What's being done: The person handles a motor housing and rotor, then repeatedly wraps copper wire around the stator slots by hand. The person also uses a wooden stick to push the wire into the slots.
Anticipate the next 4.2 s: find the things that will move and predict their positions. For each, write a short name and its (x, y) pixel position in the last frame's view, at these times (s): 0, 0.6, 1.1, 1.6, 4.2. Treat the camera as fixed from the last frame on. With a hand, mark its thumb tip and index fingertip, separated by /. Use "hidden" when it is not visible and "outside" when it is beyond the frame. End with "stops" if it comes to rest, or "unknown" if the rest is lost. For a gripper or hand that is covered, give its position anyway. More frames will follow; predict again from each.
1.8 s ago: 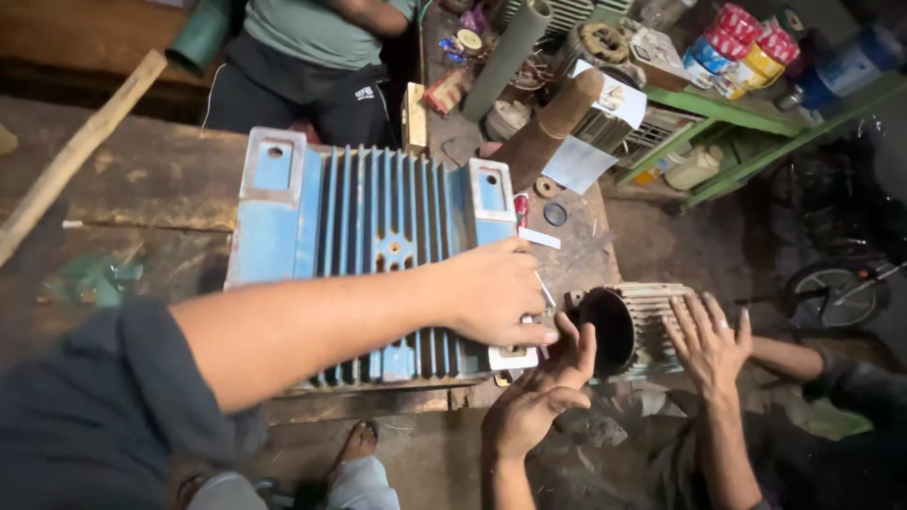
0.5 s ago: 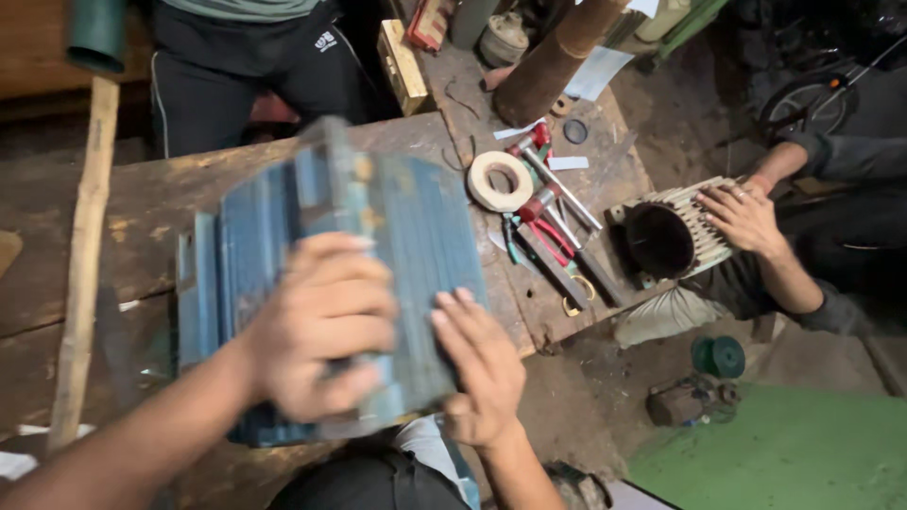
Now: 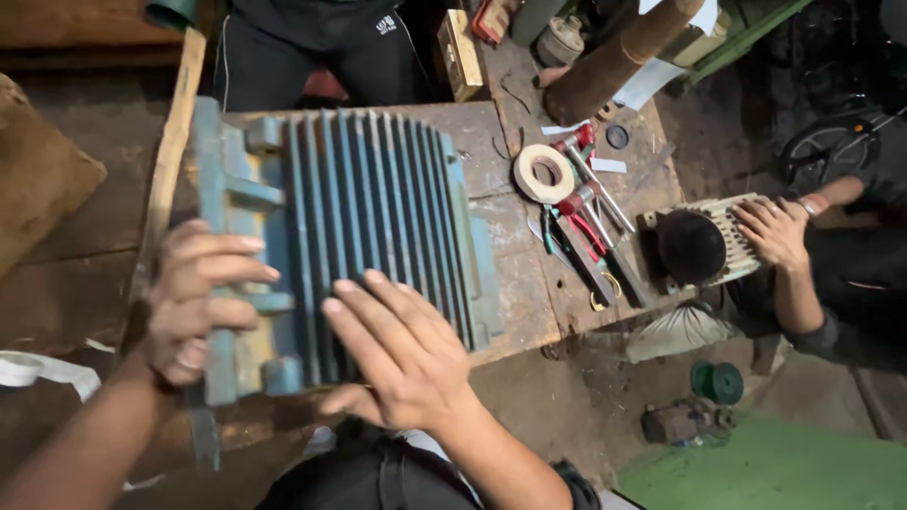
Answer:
blue finned motor housing: (340, 252) (344, 252) (376, 259) (397, 254) (497, 226)
left hand: (198, 346)/(251, 315) (258, 326)/(266, 334) (319, 198)/(312, 211) (378, 139)/(368, 172) (428, 119)/(403, 142)
right hand: (310, 400)/(333, 296) (397, 103)/(377, 86) (507, 184)/(498, 174) (544, 266)/(548, 246) (619, 147)/(589, 144)

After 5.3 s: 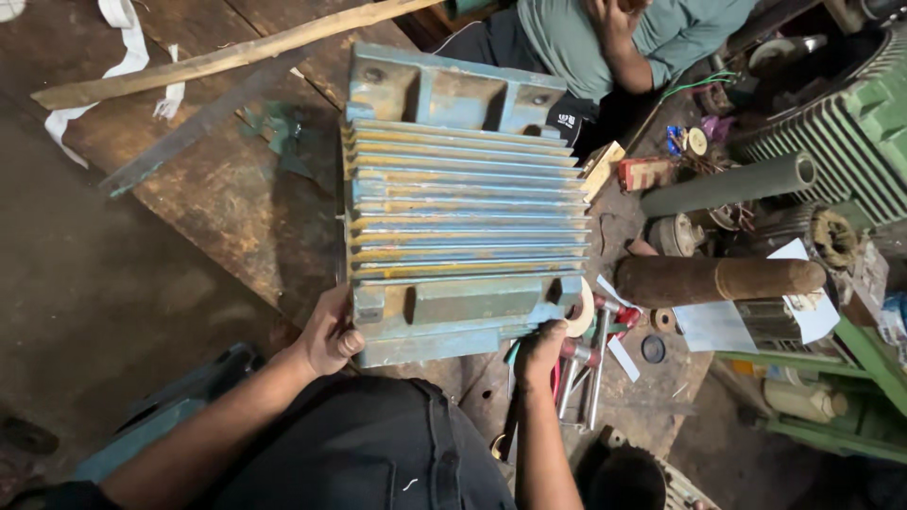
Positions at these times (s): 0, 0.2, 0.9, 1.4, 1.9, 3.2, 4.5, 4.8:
blue finned motor housing: (465, 213) (465, 214) (454, 223) (455, 235) (454, 237) (425, 284) (457, 246) (467, 234)
left hand: (369, 335)/(406, 272) (369, 338)/(405, 270) (325, 300)/(314, 235) (336, 350)/(319, 260) (339, 370)/(344, 269) (294, 351)/(300, 289) (316, 283)/(312, 284) (334, 246)/(323, 263)
right hand: (573, 303)/(554, 275) (579, 315)/(552, 272) (526, 351)/(512, 323) (518, 365)/(491, 326) (511, 369)/(490, 331) (489, 385)/(507, 351) (565, 346)/(536, 362) (573, 317)/(546, 333)

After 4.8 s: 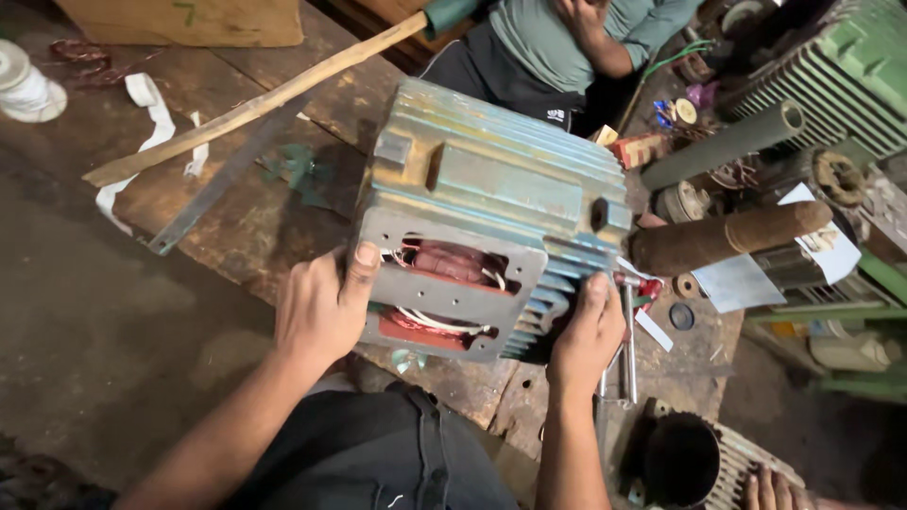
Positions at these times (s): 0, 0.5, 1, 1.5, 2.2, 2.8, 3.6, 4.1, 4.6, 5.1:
blue finned motor housing: (489, 220) (495, 179) (490, 151) (488, 155) (480, 161) (471, 212) (482, 227) (470, 221) stops
white-sleeved copper lead wire bunch: (437, 324) (437, 324) (437, 324) (437, 324) (437, 324) (437, 324) (437, 324) (437, 324) (448, 189) (439, 189)
left hand: (374, 246)/(363, 268) (385, 188)/(376, 192) (412, 110)/(400, 117) (392, 154)/(382, 164) (395, 142)/(367, 135) (365, 250)/(342, 229) (429, 197)/(413, 175) (443, 209)/(422, 198) (423, 201)/(434, 199) (372, 171)/(382, 170)
right hand: (601, 280)/(578, 301) (623, 180)/(590, 192) (605, 102)/(587, 126) (615, 192)/(583, 200) (583, 183)/(549, 168) (564, 299)/(545, 291) (579, 305)/(556, 312) (546, 384)/(559, 367) (429, 222)/(479, 206) (430, 213)/(455, 207)

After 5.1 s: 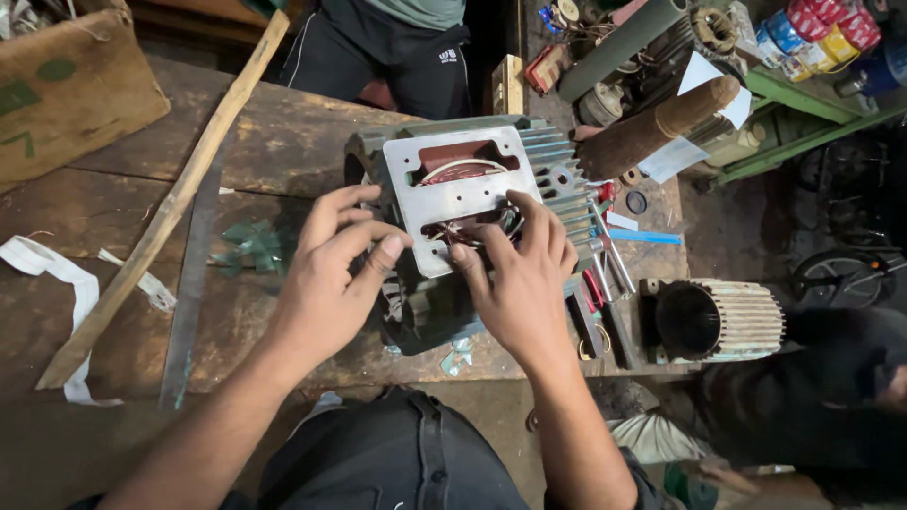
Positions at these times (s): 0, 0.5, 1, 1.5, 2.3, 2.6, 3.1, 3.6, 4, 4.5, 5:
white-sleeved copper lead wire bunch: (465, 231) (484, 238) (497, 308) (533, 282) (533, 293) (538, 288) (561, 257) (537, 239) (554, 266) (555, 272) (416, 214)
white-sleeved copper lead wire bunch: (461, 166) (461, 166) (461, 166) (461, 166) (461, 166) (461, 166) (461, 166) (461, 166) (461, 166) (472, 159) (373, 82)
left hand: (399, 245)/(400, 235) (394, 235)/(397, 228) (419, 175)/(424, 162) (472, 170)/(473, 156) (495, 178)/(478, 165) (496, 197)/(495, 176) (437, 241)/(460, 235) (427, 378)/(412, 387) (439, 168)/(460, 152) (453, 155)/(441, 141) (235, 52)/outside
right hand: (457, 251)/(472, 233) (533, 236)/(519, 249) (532, 474)/(522, 437) (507, 441)/(519, 426) (564, 442)/(566, 448) (616, 379)/(581, 414) (629, 373)/(588, 405) (588, 428)/(541, 419) (566, 391)/(519, 383) (555, 381)/(521, 391) (566, 382)/(534, 384)

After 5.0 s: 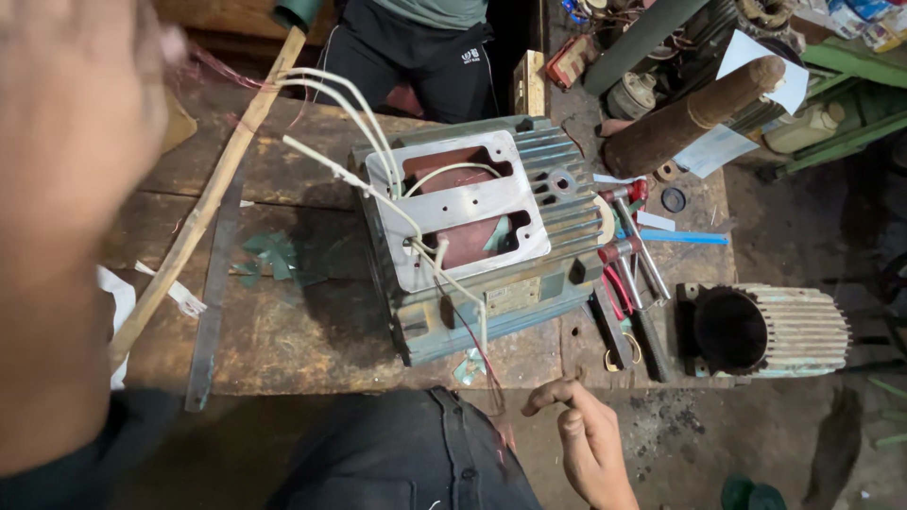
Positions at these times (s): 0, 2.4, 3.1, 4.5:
white-sleeved copper lead wire bunch: (446, 276) (446, 276) (446, 276) (384, 325)
white-sleeved copper lead wire bunch: (347, 99) (422, 159) stops
dark flat scraper blade: hidden hidden (559, 322) (368, 383)
left hand: (203, 82)/(165, 21) (168, 401)/(184, 384) (292, 414)/(272, 382) (256, 366)/(275, 341)
right hand: (566, 407)/(538, 405) (564, 318)/(588, 303) (553, 327)/(560, 322) (308, 393)/(317, 395)

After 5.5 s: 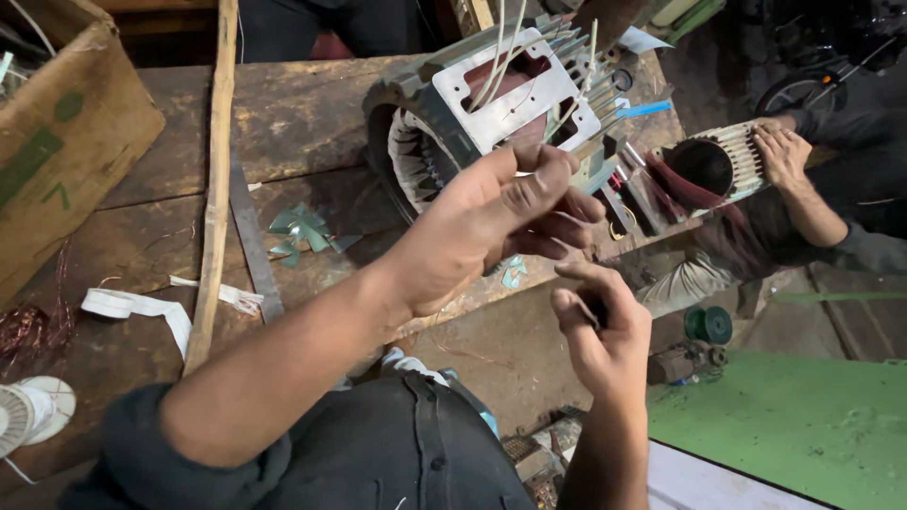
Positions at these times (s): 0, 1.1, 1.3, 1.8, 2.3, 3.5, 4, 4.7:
white-sleeved copper lead wire bunch: (546, 191) (471, 215) (475, 228) (475, 223) (476, 223) (463, 218) (455, 227) (472, 232)
dark flat scraper blade: (592, 305) (468, 261) (467, 300) (493, 267) (465, 274) (426, 248) (407, 256) (427, 276)
left hand: (545, 180)/(571, 176) (388, 285)/(406, 257) (396, 292)/(416, 261) (421, 271)/(416, 259) (414, 271)/(414, 258) (336, 329)/(362, 300) (340, 330)/(360, 305) (366, 325)/(373, 291)
right hand: (558, 296)/(564, 275) (453, 266)/(445, 249) (434, 304)/(434, 294) (489, 270)/(496, 254) (480, 280)/(479, 265) (420, 300)/(425, 297) (422, 300)/(427, 294) (435, 300)/(444, 293)

